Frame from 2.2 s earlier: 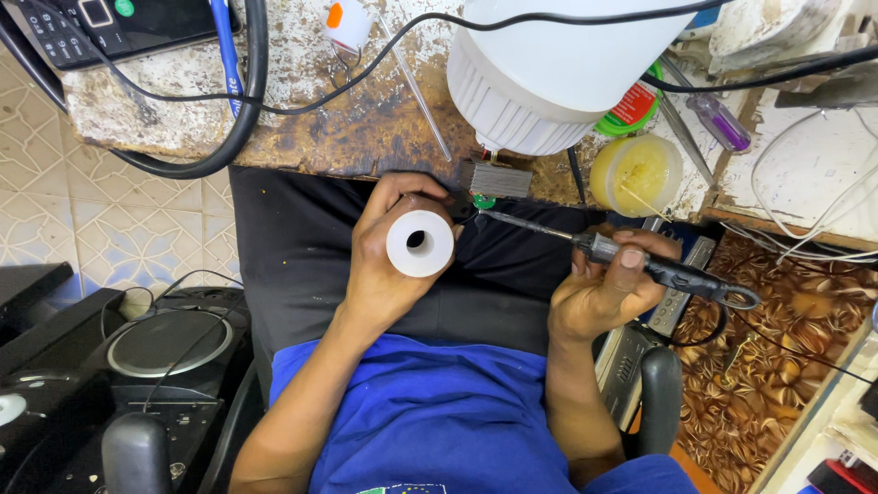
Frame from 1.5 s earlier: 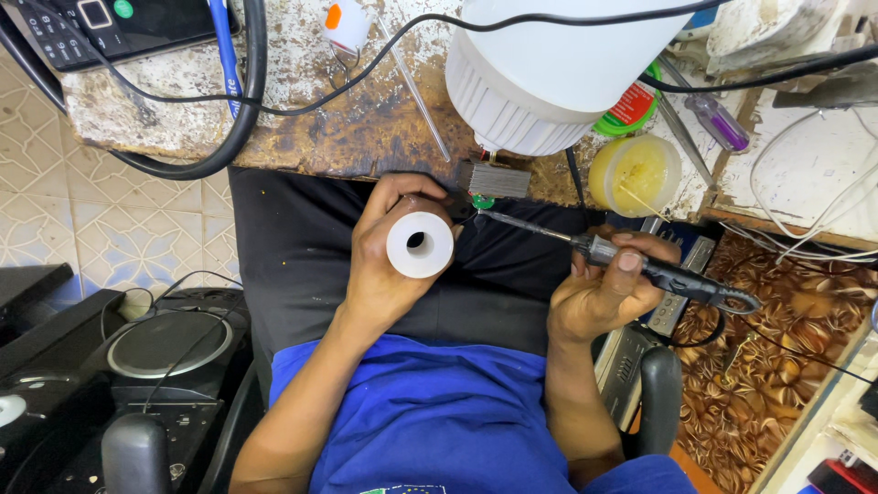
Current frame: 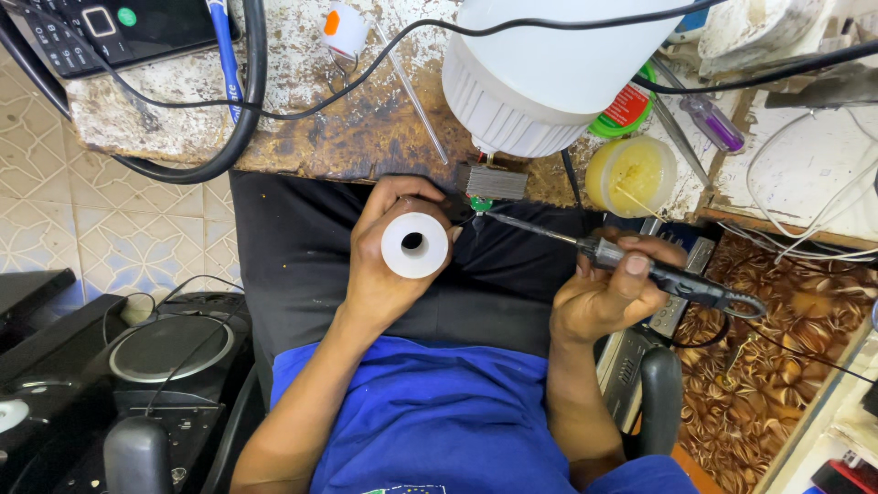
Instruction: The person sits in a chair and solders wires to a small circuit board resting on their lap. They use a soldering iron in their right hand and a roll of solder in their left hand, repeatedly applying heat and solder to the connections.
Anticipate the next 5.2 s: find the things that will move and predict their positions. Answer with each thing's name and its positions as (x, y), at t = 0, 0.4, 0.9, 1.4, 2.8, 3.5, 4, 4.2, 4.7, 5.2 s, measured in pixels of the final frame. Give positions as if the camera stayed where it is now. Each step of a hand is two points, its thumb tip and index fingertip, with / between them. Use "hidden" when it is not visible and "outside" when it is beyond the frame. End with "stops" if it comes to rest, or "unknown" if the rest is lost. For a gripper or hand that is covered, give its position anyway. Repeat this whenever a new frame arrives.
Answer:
soldering iron: (627, 261) (629, 260) (624, 260) (624, 260) (702, 337) hidden (790, 374) (671, 356) (583, 237) (604, 213)
white solder spool: (414, 244) (426, 244) (425, 243) (426, 245) (362, 201) (344, 130) (338, 146) stops
left hand: (458, 226)/(446, 226) (467, 226)/(452, 228) (465, 226)/(451, 227) (466, 226)/(450, 226) (407, 186)/(382, 168) (384, 133)/(328, 100) (390, 236)/(325, 208) (404, 254)/(419, 248) (470, 199)/(494, 215) (469, 209)/(490, 223)
right hand: (647, 257)/(637, 251) (651, 256)/(641, 250) (639, 253)/(633, 248) (638, 252)/(632, 249) (730, 337)/(707, 320) unknown

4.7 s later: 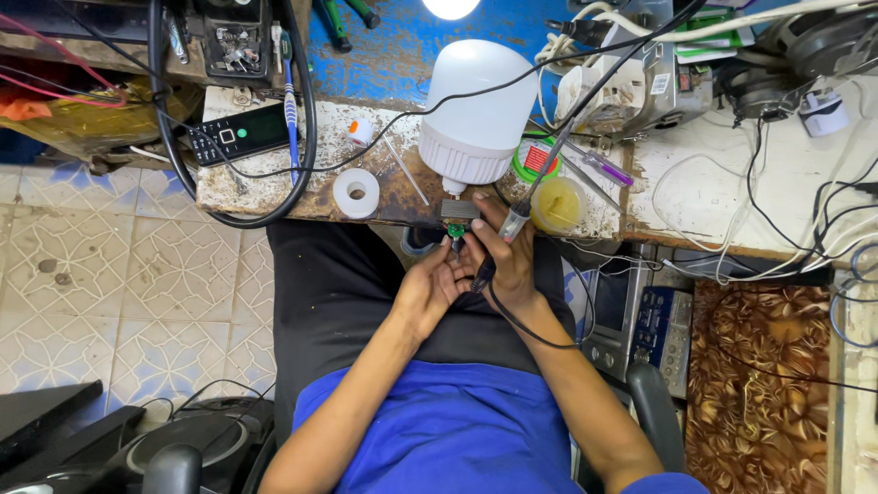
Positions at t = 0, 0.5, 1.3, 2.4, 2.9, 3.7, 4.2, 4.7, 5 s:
soldering iron: (516, 222) (530, 212) (548, 206) (631, 281) (558, 239) (545, 238) (624, 308) (561, 291) (536, 278)
left hand: (451, 240)/(470, 250) (450, 244)/(468, 253) (464, 251)/(457, 253) (444, 251)/(445, 261) (437, 247)/(439, 265) stops
right hand: (466, 234)/(473, 222) (477, 227)/(485, 214) (484, 221)/(507, 216) (626, 288)/(615, 298) (568, 232)/(577, 237) (555, 238)/(553, 234) (623, 322)/(610, 321) (568, 283)/(583, 280) (545, 269)/(558, 278)

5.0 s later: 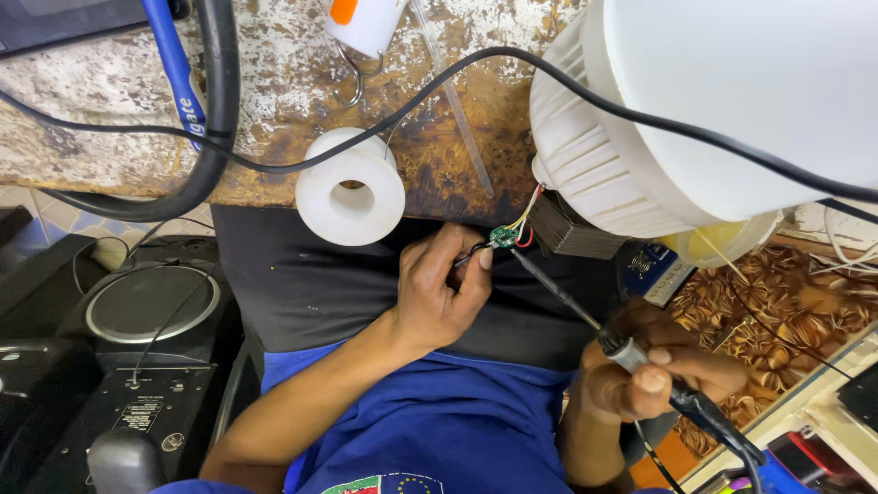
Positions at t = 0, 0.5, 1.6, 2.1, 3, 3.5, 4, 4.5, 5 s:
soldering iron: (631, 358) (623, 343) (620, 342) (623, 342) (623, 342) (624, 340) (627, 335) stops
right hand: (661, 374)/(663, 359) (648, 355)/(663, 343) (638, 356)/(660, 347) (641, 353)/(663, 343) (641, 358)/(666, 346) (640, 350)/(659, 340) (647, 346)/(663, 335) stops

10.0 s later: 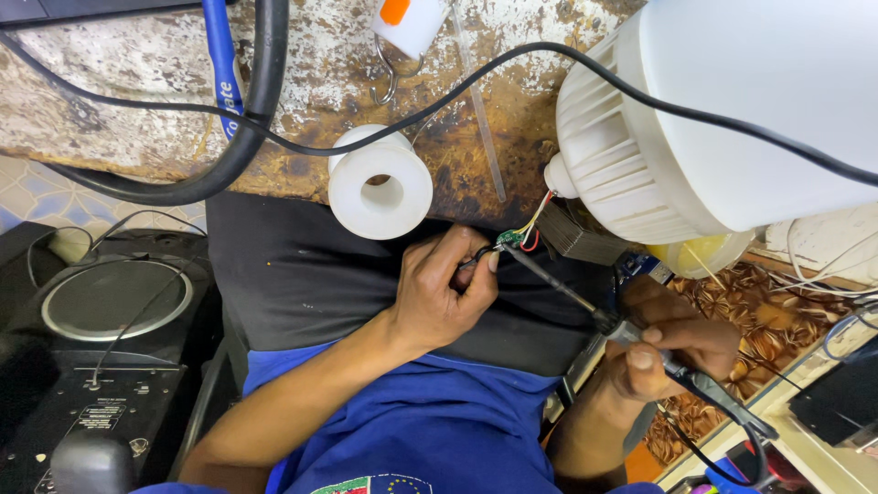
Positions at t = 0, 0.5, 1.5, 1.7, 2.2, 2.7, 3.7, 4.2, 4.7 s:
soldering iron: (628, 336) (629, 339) (638, 343) (651, 360) (708, 409) (684, 405) (635, 346) stops
left hand: (489, 253)/(478, 269) (488, 253)/(479, 268) (491, 252)/(480, 267) (490, 253)/(482, 265) (487, 252)/(483, 263) (486, 248)/(486, 252) stops
right hand: (637, 347)/(664, 341) (640, 351)/(663, 339) (655, 354)/(678, 346) (669, 365)/(695, 364) (694, 434)/(735, 415) (693, 434)/(715, 396) (642, 363)/(670, 353) stops

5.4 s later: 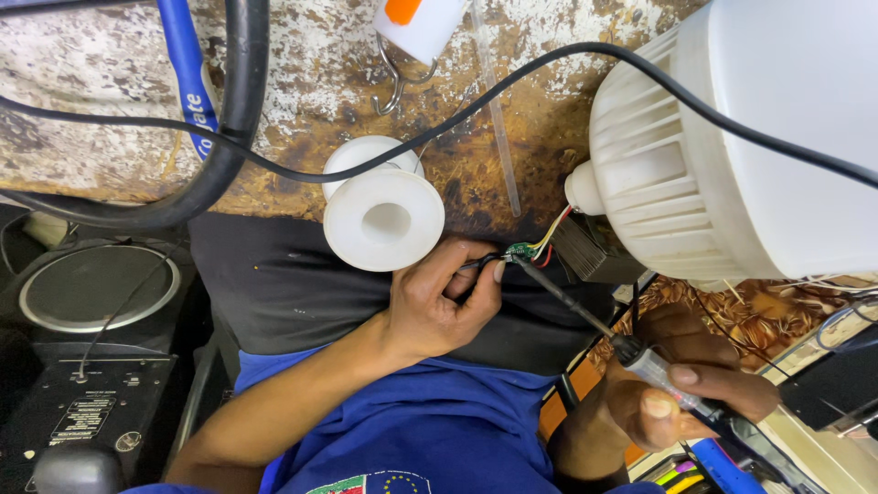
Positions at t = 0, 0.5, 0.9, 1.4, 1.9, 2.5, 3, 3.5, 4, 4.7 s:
soldering iron: (654, 370) (651, 372) (649, 384) stops
right hand: (666, 417)/(691, 374) (660, 404)/(685, 383) (658, 407)/(690, 395) (659, 400)/(683, 379) (656, 405)/(683, 391) (656, 409)/(675, 391) (656, 405)/(687, 396) stops

